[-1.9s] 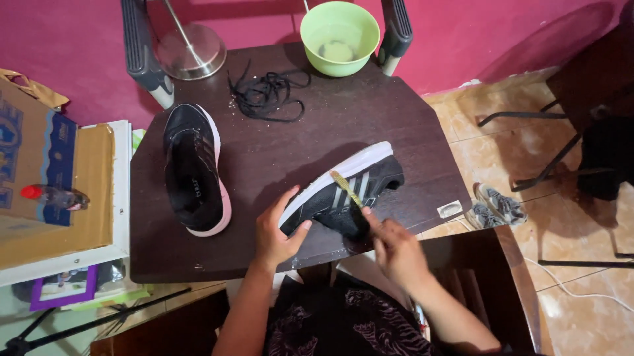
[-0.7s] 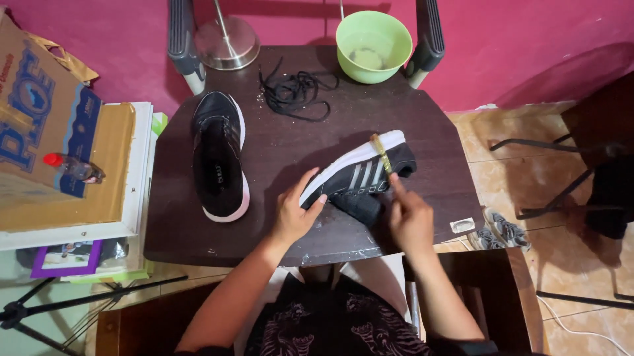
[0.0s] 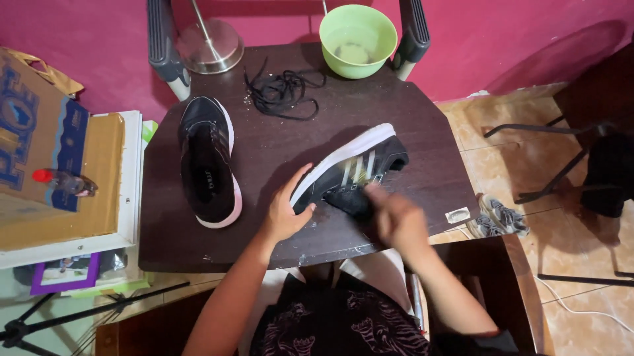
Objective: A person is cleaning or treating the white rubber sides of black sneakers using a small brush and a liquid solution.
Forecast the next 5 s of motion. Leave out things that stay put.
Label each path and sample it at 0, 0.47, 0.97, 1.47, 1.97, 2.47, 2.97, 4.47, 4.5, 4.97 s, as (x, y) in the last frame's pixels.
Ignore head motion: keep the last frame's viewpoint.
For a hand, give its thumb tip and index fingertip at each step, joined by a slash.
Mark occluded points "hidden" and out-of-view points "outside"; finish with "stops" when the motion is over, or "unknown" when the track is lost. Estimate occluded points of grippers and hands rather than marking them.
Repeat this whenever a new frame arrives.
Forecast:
small yellow toothbrush: (363, 176) (357, 183) (338, 190) (333, 200) (315, 219) (322, 215) (339, 195) (404, 144) (408, 144) (407, 162)
left hand: (315, 208)/(312, 163) (310, 205)/(310, 167) (310, 204)/(309, 167) (311, 205)/(311, 166) (311, 224)/(314, 165) (313, 226)/(316, 169) (315, 224)/(314, 166) (311, 221)/(311, 166) stops
right hand: (376, 216)/(361, 196) (375, 214)/(366, 205) (370, 228)/(353, 209) (363, 233)/(351, 228) (357, 241)/(331, 224) (361, 238)/(340, 221) (368, 230)/(354, 205) (416, 185)/(406, 168) (410, 188)/(400, 177) (417, 202)/(406, 190)

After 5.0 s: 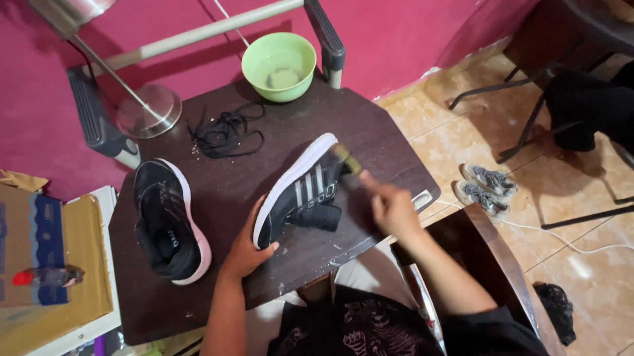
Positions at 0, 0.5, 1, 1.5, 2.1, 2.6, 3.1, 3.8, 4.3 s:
small yellow toothbrush: (353, 164) (350, 165) (357, 163) (346, 182) (355, 184) (327, 215) (334, 187) (320, 220) (341, 197)
right hand: (374, 198)/(361, 190) (375, 201)/(359, 184) (382, 199)/(366, 178) (377, 213)/(361, 198) (382, 213)/(367, 202) (363, 233)/(344, 225) (366, 212)/(350, 203) (352, 231)/(339, 234) (377, 217)/(361, 213)

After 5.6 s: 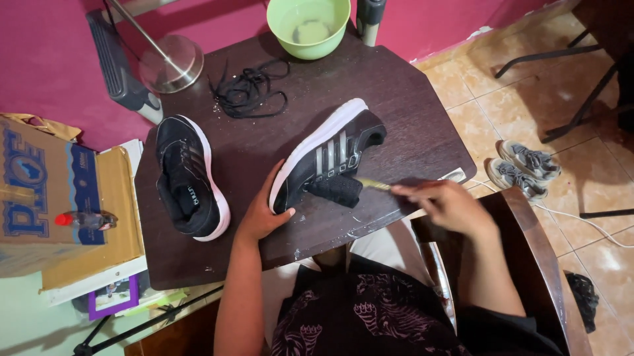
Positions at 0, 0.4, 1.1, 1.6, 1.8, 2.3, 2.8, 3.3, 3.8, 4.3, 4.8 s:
small yellow toothbrush: (377, 185) (371, 145) (336, 167) (319, 177) (369, 139) (356, 149) (371, 116) (386, 94) (382, 34) (330, 18) outside
left hand: (297, 213)/(284, 161) (297, 214)/(285, 163) (297, 215)/(284, 163) (300, 217)/(284, 172) (299, 214)/(283, 168) (296, 214)/(279, 172) (295, 213)/(278, 172) (295, 213)/(279, 170) (297, 216)/(274, 178) stops
right hand: (417, 207)/(402, 204) (400, 186)/(383, 172) (369, 196)/(349, 183) (355, 210)/(344, 208) (384, 174)/(379, 169) (374, 175)/(365, 169) (395, 150)/(383, 142) (409, 137)/(397, 119) (402, 64)/(392, 40) (345, 25)/(345, 16) (351, 12)/(340, 2)

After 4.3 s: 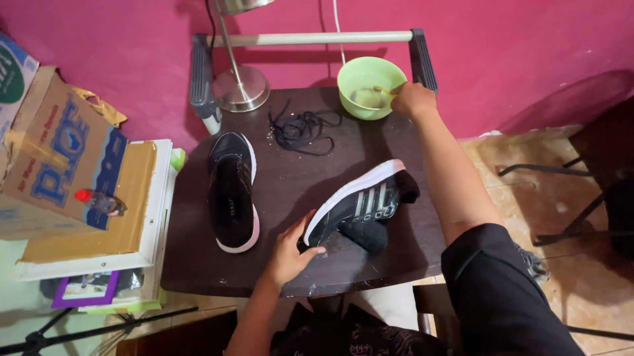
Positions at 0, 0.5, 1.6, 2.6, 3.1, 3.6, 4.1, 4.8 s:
black sneaker with white sole: (361, 204) (362, 202) (353, 206) (351, 242) (330, 235) (330, 234) (323, 200) (324, 236)
small yellow toothbrush: (384, 92) (395, 77) (394, 89) (405, 82) (391, 92) (400, 73) (416, 82) (355, 192)
left hand: (326, 251)/(314, 210) (328, 252)/(314, 212) (325, 253)/(302, 207) (347, 284)/(314, 201) (332, 242)/(289, 207) (332, 234)/(295, 199) (338, 228)/(283, 183) (318, 229)/(312, 194)
right hand: (397, 101)/(396, 94) (407, 94)/(399, 83) (407, 113)/(402, 96) (417, 111)/(411, 88) (405, 115)/(397, 100) (409, 107)/(405, 86) (423, 110)/(421, 87) (391, 219)/(378, 216)

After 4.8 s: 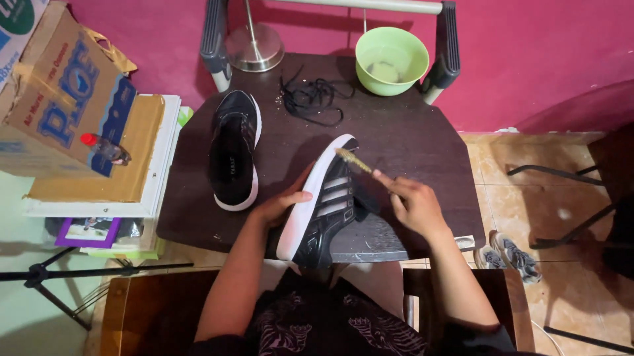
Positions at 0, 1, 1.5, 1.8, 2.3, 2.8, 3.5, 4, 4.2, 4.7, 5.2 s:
black sneaker with white sole: (322, 204) (323, 217) (311, 211) (303, 212) (307, 212) (307, 210) (320, 210) (322, 211) (324, 212) (319, 211) (309, 199)
small yellow toothbrush: (359, 163) (362, 204) (362, 193) (377, 173) (366, 179) (350, 186) (330, 211) (336, 231) (324, 251) (350, 230) (355, 206)
left hand: (317, 194)/(315, 161) (318, 207)/(323, 173) (311, 199)/(327, 171) (307, 190)/(315, 188) (298, 222)/(316, 195) (292, 207)/(311, 187) (311, 205)/(323, 169) (307, 185)/(323, 169) (307, 181)/(324, 169) (304, 181)/(322, 167) (299, 159)/(320, 161)
right hand: (391, 195)/(378, 190) (394, 231)/(395, 241) (389, 215)/(390, 227) (395, 211)/(386, 193) (388, 217)/(378, 197) (377, 220)/(365, 199) (371, 236)/(349, 223) (376, 254)/(350, 240) (378, 263)/(346, 257) (387, 254)/(392, 263) (396, 228)/(383, 229)

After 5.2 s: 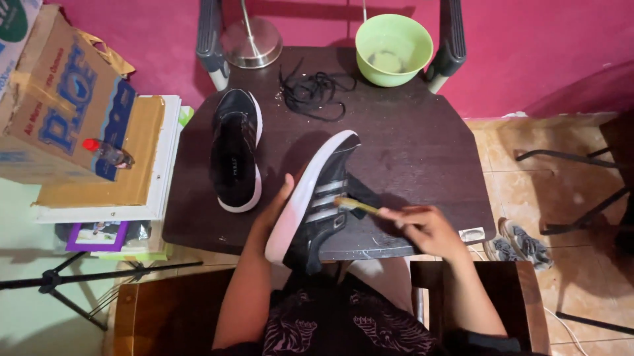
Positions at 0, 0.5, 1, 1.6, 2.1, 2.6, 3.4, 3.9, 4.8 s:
black sneaker with white sole: (315, 203) (309, 206) (305, 207) (299, 208) (307, 213) (310, 216) (321, 213) (329, 193) (333, 198)
small yellow toothbrush: (362, 207) (356, 221) (347, 209) (353, 183) (348, 225) (342, 221) (360, 175) (327, 246) (325, 241)
left hand: (303, 163)/(325, 163) (306, 157)/(330, 169) (293, 178)/(323, 197) (283, 199)/(311, 209) (297, 194)/(314, 206) (307, 199)/(309, 212) (308, 186)/(325, 171) (311, 168)/(319, 151) (321, 169)/(326, 152)
right hand: (405, 227)/(392, 229) (404, 224)/(401, 230) (386, 222)/(377, 227) (386, 199)/(373, 195) (396, 239)/(384, 247) (388, 235)/(389, 246) (392, 204)/(388, 216) (362, 259)/(360, 270) (374, 259)/(364, 263)

